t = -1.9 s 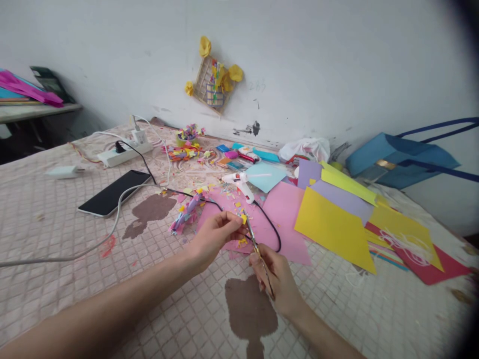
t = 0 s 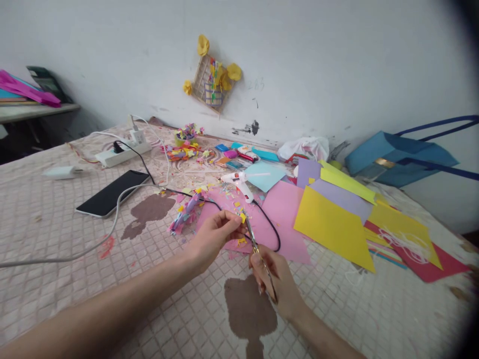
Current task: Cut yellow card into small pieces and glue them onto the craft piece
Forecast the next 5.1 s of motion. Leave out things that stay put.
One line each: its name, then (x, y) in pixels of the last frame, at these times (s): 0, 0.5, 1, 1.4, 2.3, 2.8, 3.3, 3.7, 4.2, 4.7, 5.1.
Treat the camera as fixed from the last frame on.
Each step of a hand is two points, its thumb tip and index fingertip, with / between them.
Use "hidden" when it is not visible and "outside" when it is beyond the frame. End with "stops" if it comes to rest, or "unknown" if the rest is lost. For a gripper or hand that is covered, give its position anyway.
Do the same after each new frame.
gold-handled scissors: (256, 250) (255, 250) (255, 250) (255, 249) (255, 247) (266, 241) (275, 234) (274, 239) (262, 252) stops
small yellow card piece: (242, 217) (242, 217) (242, 217) (242, 217) (243, 217) (251, 231) (260, 246) (256, 241) (244, 219) stops
left hand: (243, 219)/(240, 226) (242, 219)/(240, 225) (242, 219)/(240, 226) (242, 219)/(240, 226) (242, 219)/(241, 227) (258, 252)/(266, 257) (258, 242)/(259, 244) (257, 245)/(254, 249) (245, 222)/(241, 226) stops
right hand: (251, 254)/(254, 270) (249, 253)/(253, 269) (249, 253)/(253, 269) (248, 253)/(252, 268) (253, 248)/(252, 266) (263, 252)/(262, 258) (264, 245)/(267, 255) (262, 245)/(265, 255) (256, 252)/(256, 267) (254, 254)/(260, 268) (254, 254)/(261, 270)

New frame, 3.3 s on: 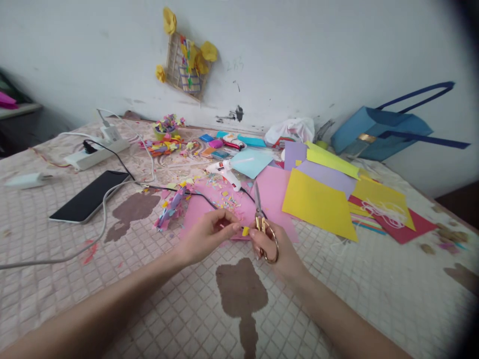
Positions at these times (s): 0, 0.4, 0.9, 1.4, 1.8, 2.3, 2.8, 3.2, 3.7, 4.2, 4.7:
gold-handled scissors: (260, 218) (258, 223) (248, 237) stops
small yellow card piece: (245, 231) (241, 227) (228, 207) stops
left hand: (243, 228)/(244, 230) (242, 231)/(239, 235) (228, 210)/(226, 214) stops
right hand: (249, 230)/(253, 239) (247, 230)/(251, 239) (241, 238)/(244, 252) (240, 239)/(248, 252) (240, 239)/(249, 253) (240, 239)/(247, 253) (239, 240)/(249, 254) (239, 240)/(250, 253) (239, 241)/(247, 254) (239, 240)/(249, 254) (239, 242)/(252, 256)

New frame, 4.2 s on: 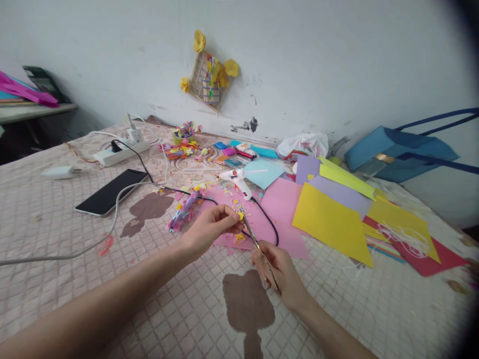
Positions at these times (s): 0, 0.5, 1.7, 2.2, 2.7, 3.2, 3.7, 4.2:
gold-handled scissors: (259, 248) (259, 249) (257, 249) (256, 248) (256, 246) (260, 243) (266, 241) (270, 228)
small yellow card piece: (241, 215) (240, 217) (241, 216) (240, 216) (240, 216) (242, 219) (248, 229) (251, 229)
left hand: (242, 216)/(236, 221) (240, 216)/(237, 222) (240, 217)/(239, 223) (240, 217)/(239, 223) (240, 216)/(239, 222) (243, 219)/(240, 225) (249, 230)/(245, 234) (252, 230)/(248, 234)
right hand: (250, 249)/(259, 266) (250, 252)/(262, 268) (248, 252)/(256, 268) (248, 251)/(255, 266) (251, 247)/(253, 264) (261, 243)/(255, 263) (256, 247)/(260, 258) (261, 234)/(265, 244)

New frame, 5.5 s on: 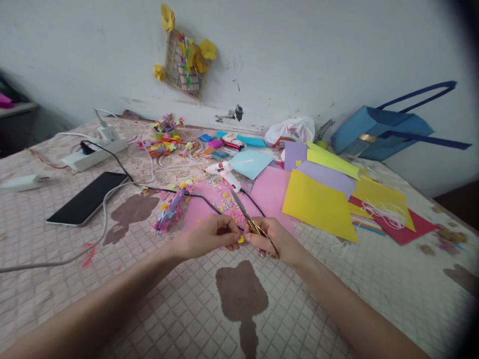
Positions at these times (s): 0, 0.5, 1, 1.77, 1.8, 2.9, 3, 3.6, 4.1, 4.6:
gold-handled scissors: (251, 222) (258, 216) (257, 217) (253, 237) stops
small yellow card piece: (242, 239) (242, 227) (241, 228) (228, 208) stops
left hand: (245, 238)/(241, 241) (243, 231)/(239, 236) (244, 233)/(240, 236) (229, 210)/(226, 215) stops
right hand: (245, 237)/(249, 241) (248, 226)/(251, 233) (246, 226)/(249, 233) (246, 238)/(251, 252) (246, 238)/(251, 252) (244, 241)/(256, 253) stops

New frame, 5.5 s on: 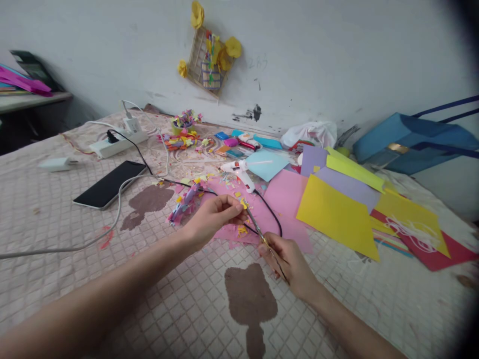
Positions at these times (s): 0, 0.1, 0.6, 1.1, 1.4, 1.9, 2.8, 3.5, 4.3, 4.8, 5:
gold-handled scissors: (264, 240) (264, 241) (265, 241) (265, 242) (265, 242) (265, 242) (268, 244) (270, 244) (271, 239) (273, 223) (272, 224)
small yellow card piece: (243, 205) (244, 206) (243, 207) (242, 209) (242, 209) (242, 212) (239, 215) (239, 217) (241, 216) (252, 222) (255, 227)
left hand: (245, 207)/(241, 212) (244, 207)/(240, 211) (243, 208)/(240, 213) (242, 209)/(239, 213) (242, 208)/(238, 212) (241, 211)/(238, 214) (242, 216)/(236, 216) (240, 218)/(235, 218) (242, 217)/(237, 218) (253, 223)/(249, 225) (256, 227)/(253, 229)
right hand: (257, 245)/(268, 259) (258, 244)/(270, 259) (258, 245)/(270, 260) (258, 246)/(269, 260) (258, 247)/(270, 260) (257, 247)/(271, 261) (267, 247)/(275, 263) (267, 249)/(278, 263) (268, 242)/(268, 257) (259, 236)/(259, 236) (258, 234)/(258, 238)

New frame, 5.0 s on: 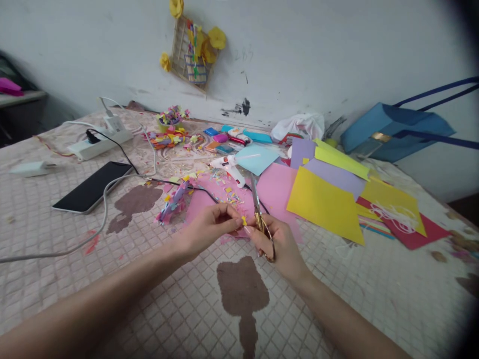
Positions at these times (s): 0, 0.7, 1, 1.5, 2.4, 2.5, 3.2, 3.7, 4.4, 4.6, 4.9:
gold-handled scissors: (259, 216) (260, 216) (253, 218) (250, 222) (277, 205) (276, 204) (276, 204) (265, 206) stops
small yellow card piece: (244, 220) (244, 225) (240, 213) (237, 210) (213, 205) (214, 207) (210, 204) (219, 216) (230, 225) stops
left hand: (244, 221)/(242, 223) (245, 226)/(239, 229) (239, 213)/(235, 217) (236, 208)/(232, 212) (212, 206)/(213, 210) (213, 208)/(213, 211) (210, 204)/(209, 209) (220, 218)/(219, 222) (229, 235)/(230, 235) (232, 234)/(230, 232) (233, 232)/(228, 232)
right hand: (246, 228)/(247, 231) (249, 224)/(251, 232) (253, 222)/(253, 238) (250, 227)/(252, 242) (279, 213)/(287, 218) (277, 211)/(286, 217) (279, 211)/(286, 212) (265, 214)/(261, 213) (238, 229)/(234, 233) (236, 227)/(234, 233) (234, 228)/(233, 235)

